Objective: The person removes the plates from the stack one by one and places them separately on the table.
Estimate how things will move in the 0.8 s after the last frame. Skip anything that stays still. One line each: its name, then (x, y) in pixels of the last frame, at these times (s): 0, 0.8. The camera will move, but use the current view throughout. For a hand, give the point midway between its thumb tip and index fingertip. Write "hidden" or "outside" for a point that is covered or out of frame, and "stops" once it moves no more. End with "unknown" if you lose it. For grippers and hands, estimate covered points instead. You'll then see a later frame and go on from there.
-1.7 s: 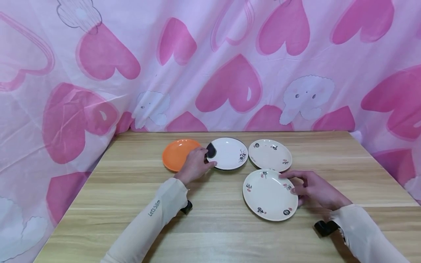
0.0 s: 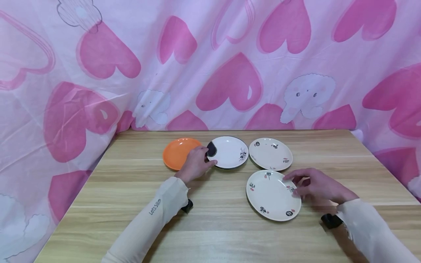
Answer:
right hand: (290, 189) (286, 166)

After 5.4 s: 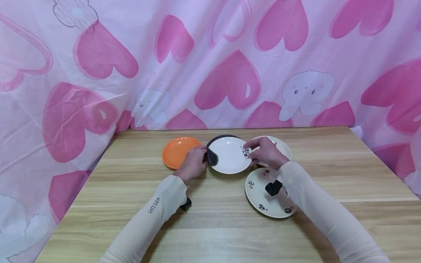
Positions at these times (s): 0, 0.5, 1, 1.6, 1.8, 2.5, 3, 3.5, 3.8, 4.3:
white plate with black patch and flowers: (230, 155) (229, 162) (229, 169) (227, 179) (225, 183) (220, 196) stops
right hand: (248, 153) (248, 157) (246, 162) (244, 170) (242, 173) (236, 183) (235, 184) (236, 185) (237, 175) (248, 154)

